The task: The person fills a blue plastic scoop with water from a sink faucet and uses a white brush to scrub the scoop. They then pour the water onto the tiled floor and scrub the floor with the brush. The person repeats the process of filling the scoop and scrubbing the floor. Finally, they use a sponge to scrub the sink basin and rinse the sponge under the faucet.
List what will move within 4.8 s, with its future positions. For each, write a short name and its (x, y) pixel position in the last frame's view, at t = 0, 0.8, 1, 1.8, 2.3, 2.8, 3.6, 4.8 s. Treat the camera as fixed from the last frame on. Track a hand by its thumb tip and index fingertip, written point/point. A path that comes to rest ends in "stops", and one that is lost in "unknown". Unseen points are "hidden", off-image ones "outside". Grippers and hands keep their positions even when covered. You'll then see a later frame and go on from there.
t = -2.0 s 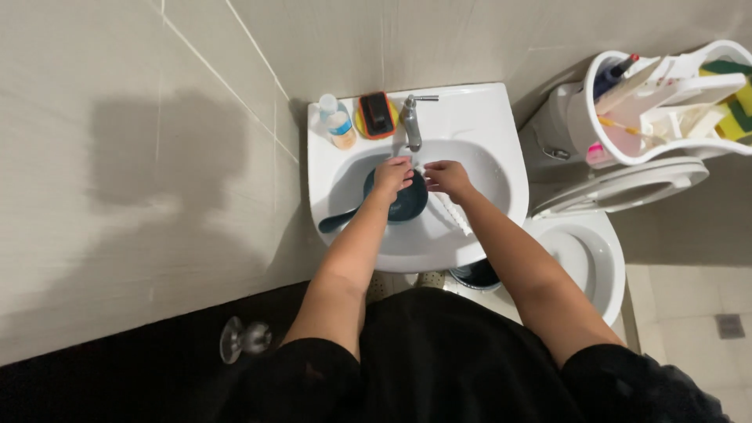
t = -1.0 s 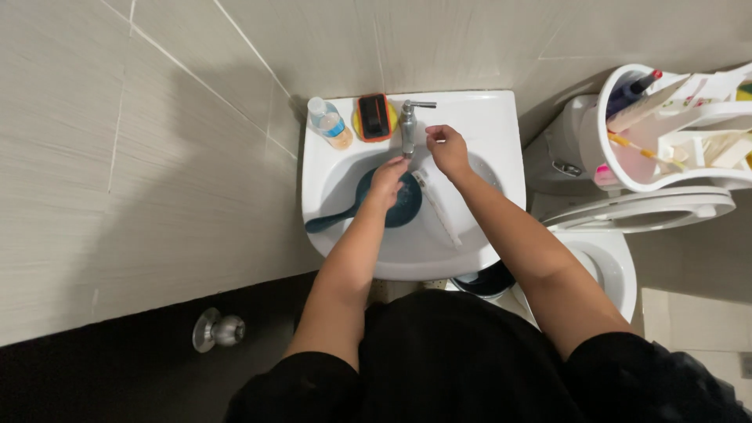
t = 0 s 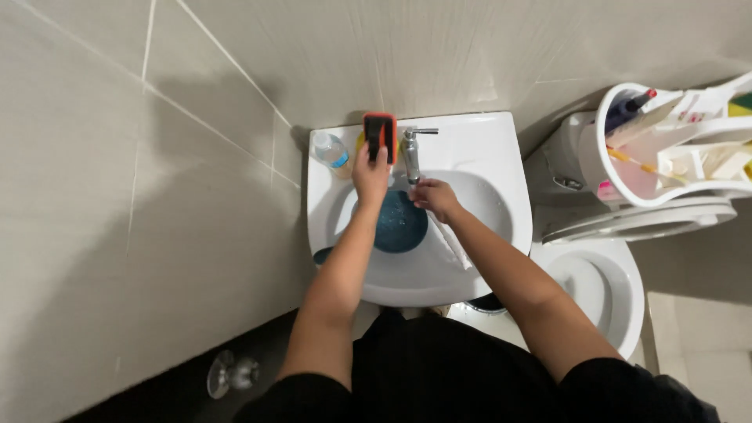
blue plastic scoop: (396, 223) (396, 223) (396, 223) (439, 247) (443, 231) stops
orange and black scrub brush: (378, 136) (456, 210) (445, 224) (450, 215) (476, 225) (487, 233) (469, 223) (434, 212)
long-handled white brush: (450, 241) (450, 241) (450, 241) (450, 241) (542, 290) (628, 255) (526, 186) (526, 186)
left hand: (395, 147)/(374, 141) (456, 211)/(444, 210) (447, 225)/(434, 224) (442, 207)/(435, 213) (466, 214)/(454, 210) (476, 224)/(464, 219) (451, 202)/(437, 202) (437, 206)/(432, 208)
right hand: (416, 188)/(415, 183) (469, 207)/(467, 198) (449, 203)/(451, 198) (462, 231)/(460, 223) (490, 248)/(495, 245) (570, 234)/(575, 231) (456, 179)/(455, 174) (457, 156)/(463, 143)

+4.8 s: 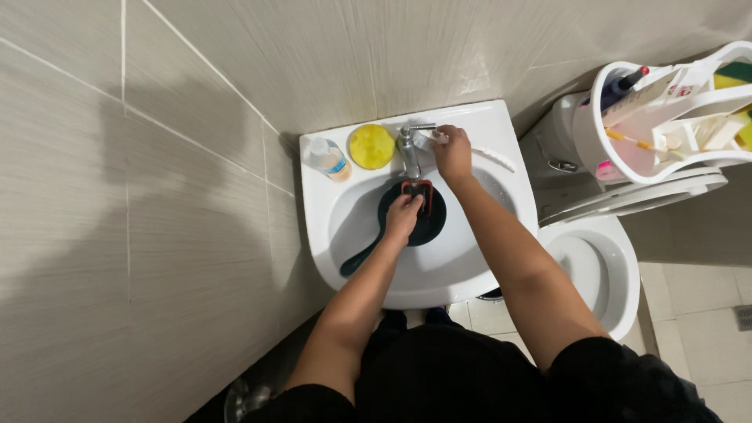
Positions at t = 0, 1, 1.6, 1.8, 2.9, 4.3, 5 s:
blue plastic scoop: (417, 220) (417, 220) (417, 220) (434, 209) (386, 187) (419, 215) (438, 216)
orange and black scrub brush: (416, 196) (423, 197) (449, 191) (457, 187) (459, 211) (450, 205) (438, 199)
left hand: (421, 194)/(417, 198) (433, 201)/(424, 197) (449, 195)/(445, 192) (430, 194)/(413, 186) (381, 225)/(373, 219) (407, 201)/(402, 200) (433, 184)/(428, 184)
right hand: (435, 144)/(439, 130) (439, 191)/(438, 185) (441, 204)/(445, 202) (451, 203)/(455, 200) (462, 225)/(467, 213) (450, 215)/(458, 208) (430, 208)/(433, 204)

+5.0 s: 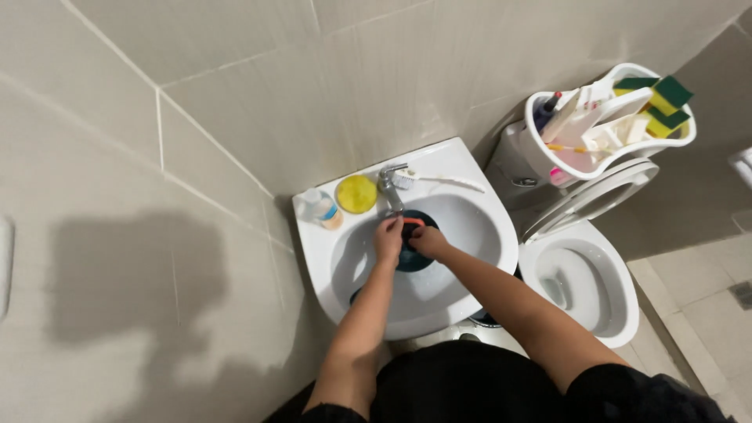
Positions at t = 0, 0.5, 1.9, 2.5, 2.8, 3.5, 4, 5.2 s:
blue plastic scoop: (411, 247) (411, 247) (411, 247) (431, 240) (429, 242) (431, 253) stops
orange and black scrub brush: (410, 229) (402, 222) (411, 234) (418, 233) (413, 228) (410, 232) (424, 240) (433, 244)
left hand: (400, 215)/(397, 218) (396, 209)/(392, 210) (408, 220)/(397, 223) (416, 227)/(411, 227) (415, 228)/(406, 229) (409, 228)/(403, 230) (427, 229)/(420, 229) (438, 227)/(434, 231)
right hand: (407, 240)/(409, 237) (404, 221)/(405, 220) (425, 216)/(425, 212) (438, 254)/(435, 247) (445, 249)/(439, 243) (439, 236)/(435, 231) (431, 219)/(430, 216) (446, 223)/(442, 222)

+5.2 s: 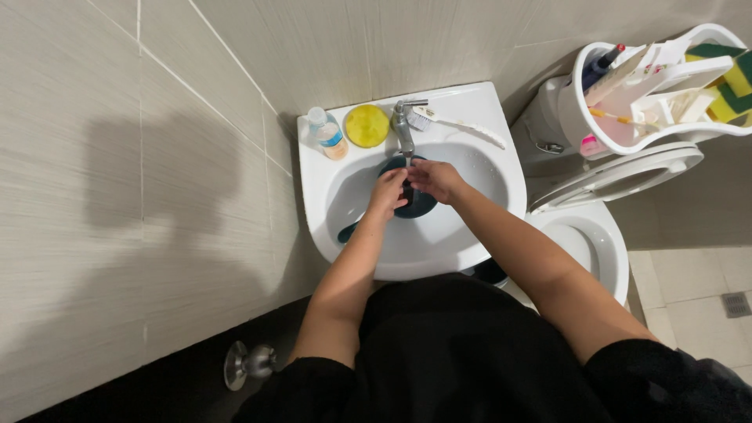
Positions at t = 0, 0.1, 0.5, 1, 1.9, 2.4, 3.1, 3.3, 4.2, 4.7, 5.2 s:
orange and black scrub brush: (403, 186) (404, 185) (399, 183) (387, 183) (384, 183) (382, 181) (388, 196) (388, 196) (385, 192) (387, 186) (391, 185)
left hand: (406, 168)/(404, 171) (407, 167)/(404, 171) (400, 165)/(395, 169) (387, 166)/(384, 170) (385, 170)/(383, 174) (382, 169)/(381, 173) (390, 181)/(388, 185) (389, 182)/(387, 185) (386, 180)/(383, 183) (386, 173)/(383, 176) (389, 172)/(387, 176)
right hand: (417, 163)/(413, 161) (416, 162)/(413, 160) (409, 160)/(406, 156) (395, 160)/(393, 154) (392, 164)/(391, 160) (392, 163)/(389, 161) (401, 174)/(399, 168) (399, 175)/(397, 169) (396, 172)/(392, 165) (401, 165)/(397, 157) (410, 164)/(406, 157)

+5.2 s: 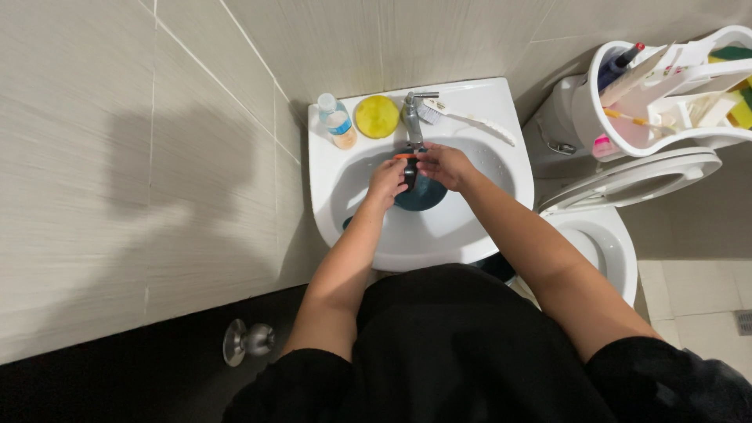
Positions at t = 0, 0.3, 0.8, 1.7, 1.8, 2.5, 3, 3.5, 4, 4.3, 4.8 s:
chrome faucet lever: (425, 95) (425, 95) (425, 95) (425, 95) (425, 95) (425, 95) (425, 95) (425, 95) (425, 95) (391, 103) (364, 109)
left hand: (407, 157)/(404, 161) (406, 158)/(402, 162) (402, 158)/(399, 163) (397, 158)/(394, 161) (397, 159)/(394, 162) (399, 156)/(397, 159) (400, 151)/(397, 155) (399, 148)/(397, 152) (401, 151)/(398, 154) (397, 156)/(394, 159) (387, 154)/(385, 157)
right hand: (428, 151)/(424, 144) (426, 153)/(421, 146) (418, 151)/(414, 145) (420, 126)/(420, 117) (418, 127)/(417, 117) (415, 135)/(412, 128) (417, 136)/(413, 129) (419, 133)/(414, 130) (419, 126)/(422, 115) (415, 125)/(419, 91) (391, 122)/(378, 113)

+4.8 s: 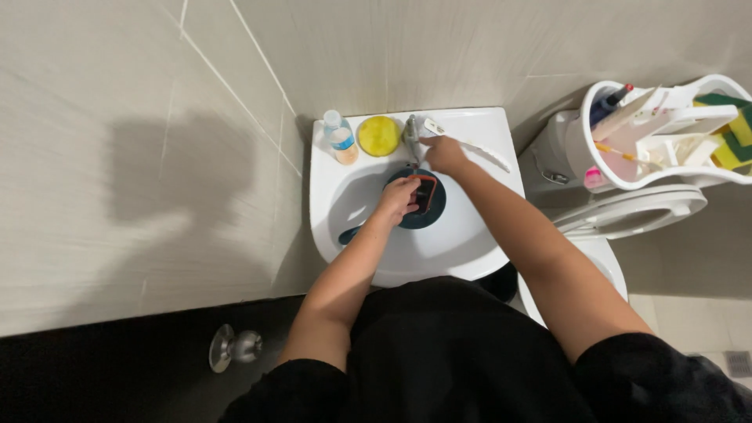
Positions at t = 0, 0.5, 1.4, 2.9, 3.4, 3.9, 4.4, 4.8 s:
blue plastic scoop: (417, 204) (417, 204) (413, 190) (406, 193) (406, 193) (418, 202) (439, 203) (428, 191)
orange and black scrub brush: (423, 193) (430, 193) (419, 209) (440, 197) (427, 196) (442, 201) (479, 196) (515, 180)
left hand: (421, 178)/(417, 181) (431, 179)/(425, 182) (422, 201)/(417, 203) (426, 204)/(433, 200) (412, 204)/(416, 207) (405, 217)/(386, 214) (428, 235)/(432, 243) (412, 225)/(417, 232)
right hand: (430, 149)/(419, 139) (443, 173)/(433, 166) (433, 233)/(426, 227) (432, 210)/(432, 206) (420, 205)/(420, 204) (438, 206)/(439, 210) (476, 201)/(475, 206) (512, 183)/(509, 189)

